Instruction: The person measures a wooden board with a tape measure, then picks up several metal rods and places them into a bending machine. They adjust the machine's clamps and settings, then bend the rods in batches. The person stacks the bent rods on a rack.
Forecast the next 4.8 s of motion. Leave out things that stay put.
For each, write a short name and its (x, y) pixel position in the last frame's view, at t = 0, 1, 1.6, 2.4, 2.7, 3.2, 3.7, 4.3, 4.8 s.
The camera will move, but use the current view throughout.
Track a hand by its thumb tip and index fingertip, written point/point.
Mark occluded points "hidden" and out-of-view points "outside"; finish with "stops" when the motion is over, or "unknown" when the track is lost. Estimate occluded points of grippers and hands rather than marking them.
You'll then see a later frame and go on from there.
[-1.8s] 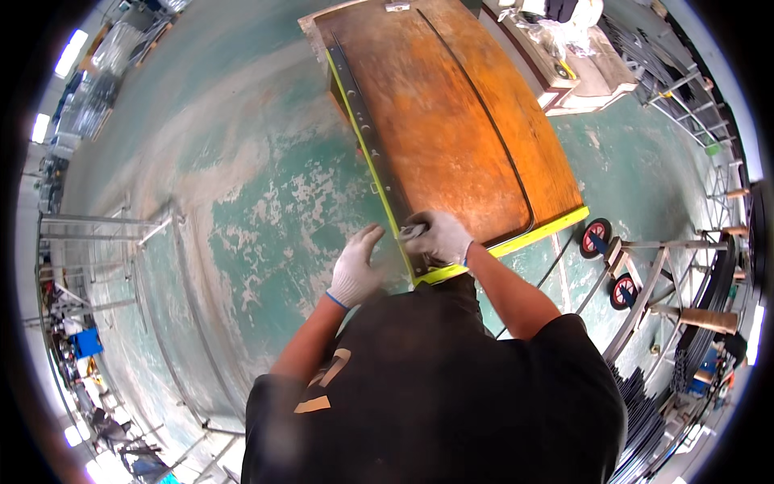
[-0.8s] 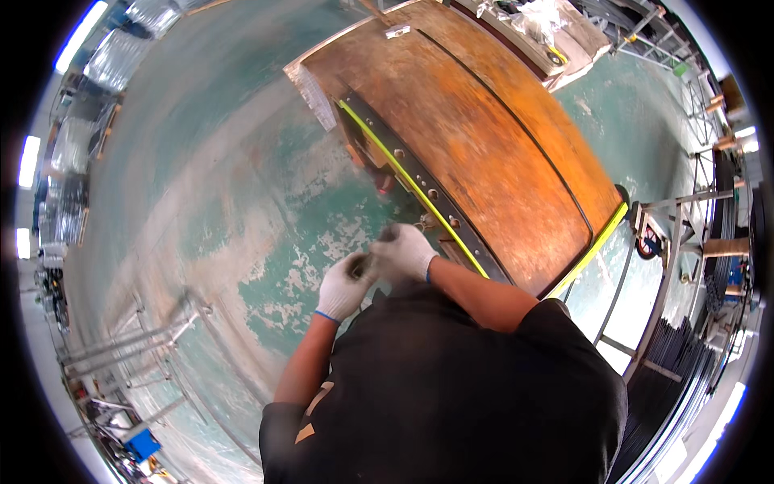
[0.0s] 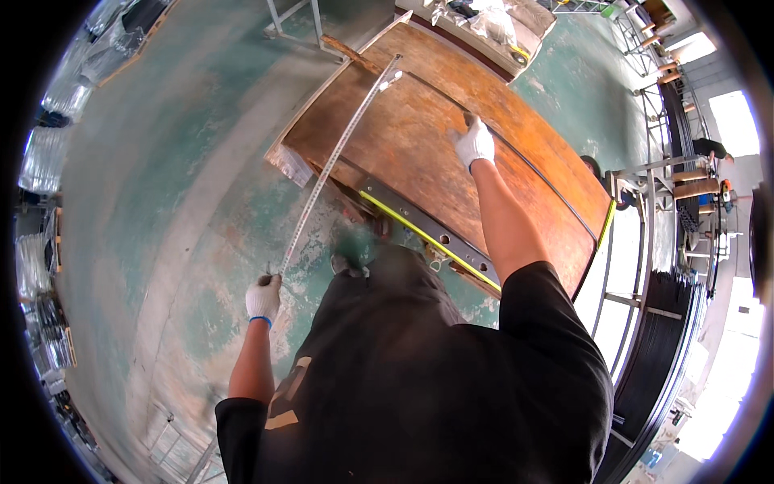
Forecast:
green and silver tape measure: (266, 282) (276, 256) (272, 259) (305, 215) (348, 180) (424, 264) (525, 380) hidden hidden
black U-shaped metal rod: (508, 145) (508, 158) (514, 149) (522, 135) (582, 284) (488, 473) (475, 463) (503, 453) (522, 452)
left hand: (276, 277)/(274, 281) (284, 253)/(279, 261) (281, 257)/(278, 263) (301, 202)/(300, 208) (354, 183)/(344, 180) (436, 200)/(438, 179) (571, 407)/(579, 400) (556, 457)/(555, 456) (562, 465)/(561, 462)

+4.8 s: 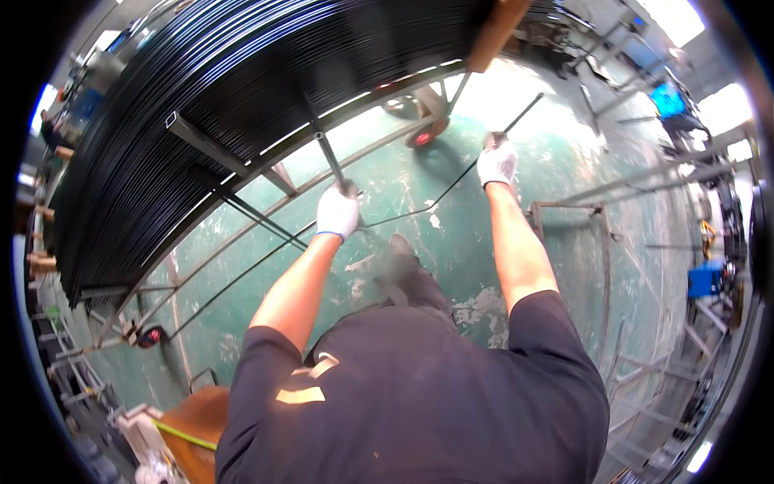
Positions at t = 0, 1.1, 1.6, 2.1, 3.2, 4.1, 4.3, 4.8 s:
black U-shaped metal rod: (397, 218) (387, 197) (387, 197) (387, 197) (387, 197) (387, 197) (387, 197) hidden
black U-shaped metal rod: hidden hidden hidden hidden (310, 223) (176, 420) (213, 405) (193, 423)
left hand: (353, 186)/(351, 187) (328, 283)/(323, 281) (319, 330)/(316, 328) (317, 312)/(315, 309) (311, 304)/(309, 302) (234, 367)/(229, 370) (210, 382)/(208, 380) (197, 476)/(198, 476)
right hand: (492, 130)/(494, 131) (327, 138)/(338, 128) (310, 129)/(326, 124) (315, 131)/(328, 123) (316, 132)/(328, 126) (72, 352)/(78, 342) unknown

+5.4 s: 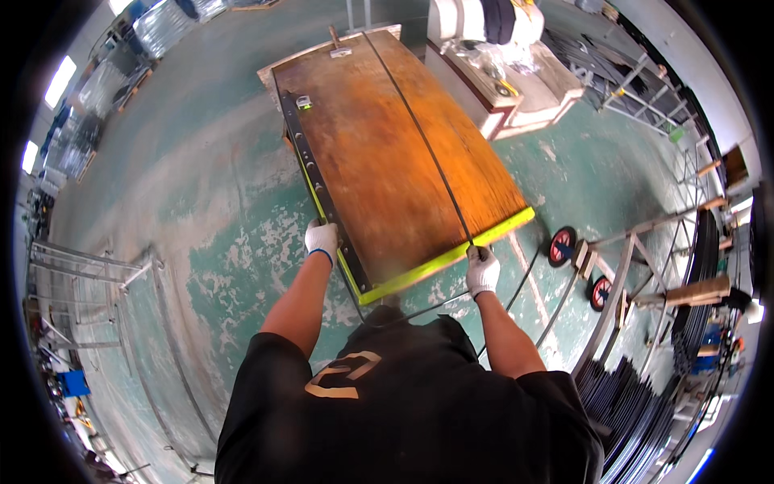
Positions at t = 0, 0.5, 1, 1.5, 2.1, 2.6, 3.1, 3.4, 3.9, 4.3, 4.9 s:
green and silver tape measure: (304, 102) (304, 102) (300, 99) (384, 88) (464, 116) stops
black U-shaped metal rod: (423, 311) (425, 268) (424, 254) (422, 245) (431, 261) (429, 262) (430, 264) (438, 254) (400, 222) (380, 265) (422, 261)
left hand: (335, 226)/(332, 219) (337, 215)/(326, 208) (344, 219)/(331, 210) (345, 218)/(333, 208) (388, 269)/(389, 258) (395, 284)/(397, 279) (398, 288)/(397, 282) (408, 259)/(401, 253) (391, 145)/(379, 123) (396, 180)/(380, 155) (356, 243)/(347, 233)
right hand: (473, 245)/(473, 249) (454, 205)/(458, 195) (311, 113)/(304, 93) (384, 97)/(387, 91) (464, 218)/(469, 208) (463, 216)/(468, 208) (469, 229)/(475, 222) (468, 224)/(472, 220) (409, 211)/(410, 203) (381, 250)/(384, 249) (460, 195)/(462, 207)

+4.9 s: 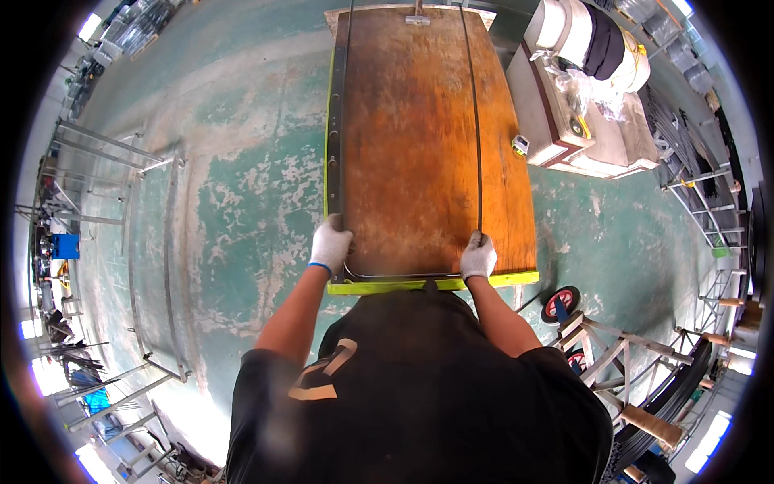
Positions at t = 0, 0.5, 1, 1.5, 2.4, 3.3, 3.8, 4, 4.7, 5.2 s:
green and silver tape measure: (520, 145) (520, 145) (520, 145) (520, 145) (520, 145) (520, 145) (520, 145) (520, 145) (524, 149) (440, 176)
left hand: (348, 233)/(345, 218) (354, 258)/(357, 242) (372, 285)/(374, 280) (373, 284)/(376, 281) (376, 285)/(377, 283) (375, 292)/(379, 283) (387, 290)/(387, 285) (387, 291)/(386, 282) (358, 310)/(353, 302) (332, 327)/(333, 324)
right hand: (475, 228)/(472, 238) (466, 252)/(474, 240) (469, 252)/(473, 239) (470, 252)/(477, 243) (471, 254)/(478, 246) (453, 274)/(452, 263) (438, 289)/(438, 274) (440, 286)/(440, 274) (516, 152)/(516, 136) (426, 187)/(434, 169)

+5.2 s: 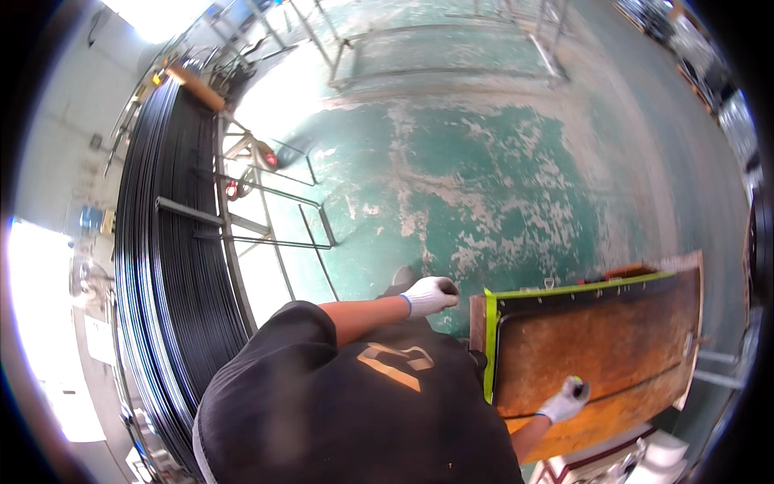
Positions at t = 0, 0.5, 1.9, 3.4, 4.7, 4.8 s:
green and silver tape measure: (579, 388) (356, 172) (161, 207) (134, 258) stops
black U-shaped metal rod: (498, 363) (498, 363) (542, 309) (344, 79) (269, 119) (269, 118)
bundle of black U-shaped rods: (327, 225) (327, 225) (327, 225) (325, 221) (305, 168) (308, 166)
left hand: (456, 297)/(455, 294) (373, 168)/(391, 173) (173, 203)/(168, 194) (225, 230)/(235, 243) (229, 90)/(232, 91) (229, 88)/(233, 89)
right hand: (571, 376)/(583, 380) (372, 195)/(373, 155) (544, 272)/(556, 278) (427, 23)/(414, 40) (259, 117)/(257, 117) (258, 120)/(259, 123)

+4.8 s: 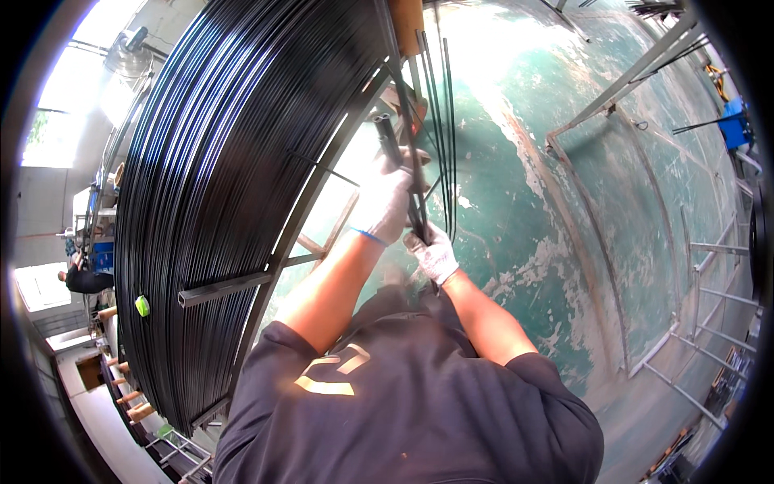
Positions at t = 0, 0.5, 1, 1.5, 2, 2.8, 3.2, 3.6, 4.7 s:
black U-shaped metal rod: (431, 190) (429, 192) (415, 203) (490, 148) (541, 81) (518, 7) (523, 8) (548, 1) hidden
black U-shaped metal rod: (423, 232) (479, 254) (562, 218) (584, 89) outside outside outside outside hidden
bundle of black U-shaped rods: (421, 224) (498, 238) (551, 223) (568, 101) (580, 10) outside outside outside outside
left hand: (414, 159)/(423, 159) (319, 168)/(319, 179) (433, 130)/(434, 145) (567, 41)/(569, 54) outside unknown
right hand: (403, 238)/(406, 225) (479, 194)/(483, 201) (561, 194)/(559, 202) (577, 105)/(583, 112) (566, 5)/(582, 12) outside outside unknown

